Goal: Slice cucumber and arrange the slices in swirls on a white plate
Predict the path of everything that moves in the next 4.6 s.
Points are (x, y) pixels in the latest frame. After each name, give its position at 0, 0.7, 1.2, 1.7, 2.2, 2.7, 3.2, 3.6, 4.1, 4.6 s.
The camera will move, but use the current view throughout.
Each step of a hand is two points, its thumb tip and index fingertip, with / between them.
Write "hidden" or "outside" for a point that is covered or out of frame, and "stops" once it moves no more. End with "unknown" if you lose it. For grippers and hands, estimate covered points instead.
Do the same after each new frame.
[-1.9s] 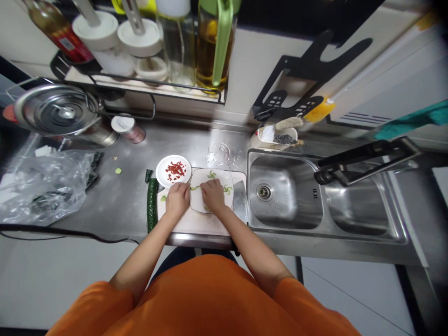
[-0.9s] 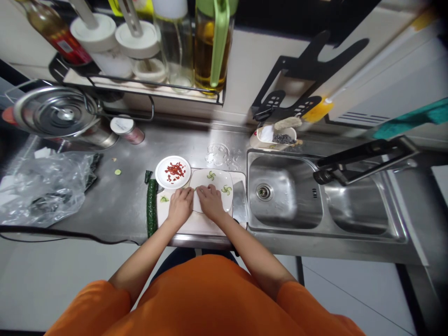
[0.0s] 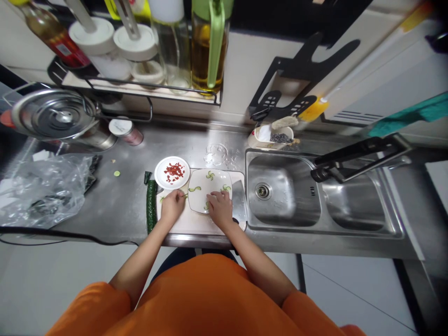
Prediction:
thin cucumber slice: (185, 196) (198, 198) (197, 192) (196, 188) (195, 188) stops
left hand: (183, 196)/(183, 197) (196, 193)/(195, 196) (197, 188)/(195, 187) (195, 186)/(196, 183) (192, 185)/(196, 183) (192, 184)/(196, 184) (192, 185)/(196, 185) (192, 185)/(195, 184) (192, 184)/(195, 184) (186, 184)/(189, 183)
right hand: (210, 201)/(207, 196) (202, 197)/(200, 198) (201, 194)/(199, 195) (200, 191)/(198, 191) (200, 190)/(198, 191) (200, 190)/(198, 191) (201, 190)/(198, 191) (200, 190)/(198, 191) (201, 191)/(198, 193) (201, 194)/(197, 196)

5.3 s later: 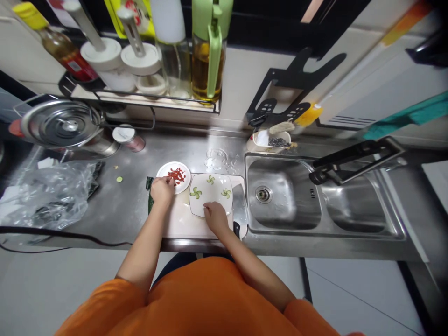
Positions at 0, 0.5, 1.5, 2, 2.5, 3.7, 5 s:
small red chili piece: (172, 180) (178, 184) (195, 193) stops
small red chili piece: hidden hidden hidden hidden hidden (175, 174) (212, 179)
left hand: (173, 179)/(171, 180) (178, 183)/(178, 185) (192, 195)/(193, 195) (193, 194)/(194, 195) (190, 194)/(192, 195) (174, 172)/(173, 172) (211, 178)/(211, 181)
right hand: (207, 208)/(203, 205) (209, 203)/(204, 201) (200, 191)/(198, 194) (200, 190)/(198, 194) (202, 191)/(200, 194) (208, 196)/(204, 199) (217, 184)/(213, 180)

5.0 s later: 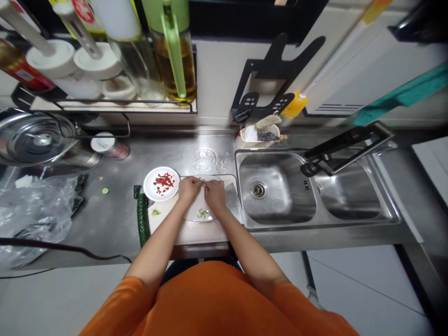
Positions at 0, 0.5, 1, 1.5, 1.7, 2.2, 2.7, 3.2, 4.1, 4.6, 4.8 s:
small red chili piece: hidden hidden hidden hidden hidden (168, 184) (168, 184) (205, 198) (218, 195) stops
left hand: (200, 180)/(201, 183) (199, 180)/(200, 183) (194, 179)/(196, 181) (161, 186)/(161, 186) (164, 186)/(165, 185) (170, 186)/(171, 186) (170, 186)/(170, 187) (201, 199)/(203, 199) (214, 197)/(217, 194) stops
right hand: (207, 186)/(203, 181) (206, 185)/(202, 181) (207, 185)/(202, 181) (207, 196)/(202, 193) (206, 197)/(201, 195) (206, 199)/(202, 197) (206, 199)/(201, 197) (210, 199)/(208, 199) (222, 196)/(220, 197) stops

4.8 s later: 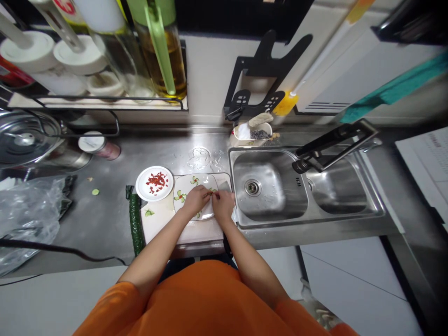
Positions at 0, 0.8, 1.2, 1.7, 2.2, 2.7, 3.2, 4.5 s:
small red chili piece: hidden hidden hidden (158, 181) (158, 180) (193, 210) (197, 211) (197, 212)
left hand: (209, 195)/(212, 193) (206, 194)/(209, 191) (169, 193)/(169, 192) (160, 182)/(161, 183) (159, 182)/(159, 184) (190, 211)/(191, 210) (193, 213)/(194, 214) (194, 214)/(196, 213)
right hand: (216, 194)/(213, 195) (219, 196)/(216, 197) (211, 203)/(208, 204) (203, 208)/(201, 210) (204, 208)/(202, 210) (202, 207)/(200, 207) (200, 211)/(199, 212) (201, 211)/(200, 213)

